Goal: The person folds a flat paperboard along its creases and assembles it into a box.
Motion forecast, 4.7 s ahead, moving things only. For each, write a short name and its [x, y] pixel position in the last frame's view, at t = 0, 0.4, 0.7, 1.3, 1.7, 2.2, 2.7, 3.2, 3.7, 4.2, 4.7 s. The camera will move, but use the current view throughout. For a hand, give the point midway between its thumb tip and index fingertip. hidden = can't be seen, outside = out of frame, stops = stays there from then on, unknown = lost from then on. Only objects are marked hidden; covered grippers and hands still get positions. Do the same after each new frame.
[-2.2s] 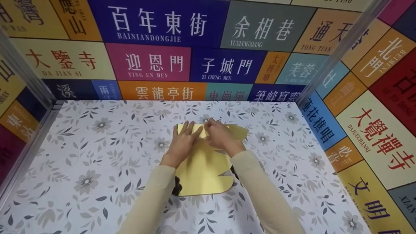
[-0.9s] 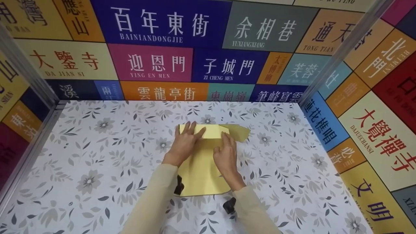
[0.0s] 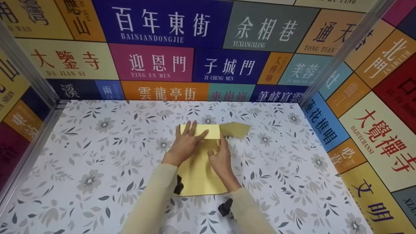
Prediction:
right hand: [221, 139] [222, 139] [226, 140] [229, 148] [228, 144] [222, 142] [222, 143] [223, 143] [232, 137] [242, 128] [245, 125]

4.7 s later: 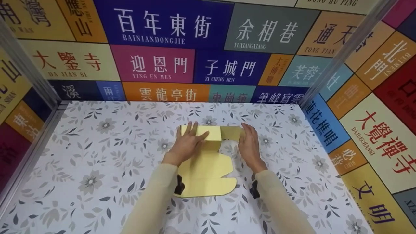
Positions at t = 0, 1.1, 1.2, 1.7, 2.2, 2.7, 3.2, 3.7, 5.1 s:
right hand: [245, 126] [245, 135] [244, 136] [238, 141] [233, 144] [231, 146] [227, 142] [220, 142] [223, 136]

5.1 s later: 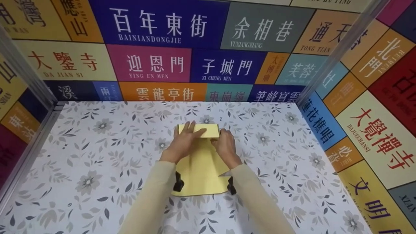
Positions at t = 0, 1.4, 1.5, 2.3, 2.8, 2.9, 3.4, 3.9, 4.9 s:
yellow paperboard box: [201, 158] [199, 158] [199, 158] [202, 159] [203, 159] [203, 160] [201, 161] [200, 165] [209, 154]
left hand: [204, 132] [206, 131] [206, 131] [210, 130] [222, 132] [221, 133] [221, 131] [213, 126] [188, 125]
right hand: [220, 134] [221, 133] [221, 133] [219, 145] [219, 147] [219, 149] [218, 149] [216, 151] [214, 171]

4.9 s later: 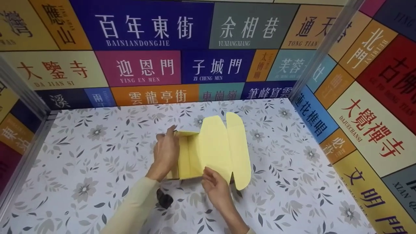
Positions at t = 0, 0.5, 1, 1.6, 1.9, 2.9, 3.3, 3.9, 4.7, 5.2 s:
yellow paperboard box: [203, 154] [202, 154] [202, 152] [197, 153] [196, 155] [196, 156] [196, 156] [196, 157] [196, 159] [197, 162]
left hand: [181, 126] [175, 138] [171, 148] [179, 163] [180, 168] [171, 167] [162, 141] [165, 149] [180, 159] [181, 162]
right hand: [208, 170] [210, 173] [215, 166] [216, 162] [217, 163] [226, 154] [233, 142] [233, 147] [224, 158] [223, 161]

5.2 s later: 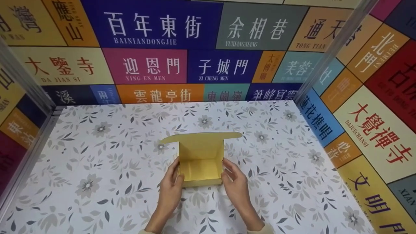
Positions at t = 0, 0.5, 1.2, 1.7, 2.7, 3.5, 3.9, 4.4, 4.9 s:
yellow paperboard box: [201, 162] [201, 167] [201, 169] [201, 169] [200, 168] [200, 173] stops
left hand: [185, 162] [184, 167] [183, 174] [163, 158] [191, 159] [190, 169] [190, 172] [190, 172] [187, 169]
right hand: [227, 162] [227, 168] [228, 173] [250, 157] [220, 158] [218, 169] stops

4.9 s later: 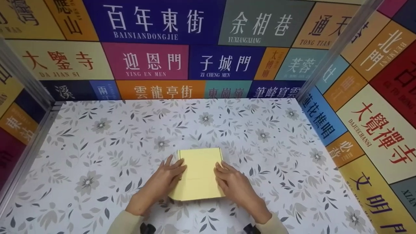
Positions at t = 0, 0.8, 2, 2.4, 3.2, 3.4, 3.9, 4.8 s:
yellow paperboard box: [200, 173] [202, 170] [203, 169] [203, 165] stops
left hand: [188, 167] [187, 164] [187, 163] [183, 156] [182, 155] [181, 155] [165, 151] [178, 159]
right hand: [219, 170] [227, 163] [228, 159] [229, 156] [227, 153] [227, 153] [240, 146] [240, 153]

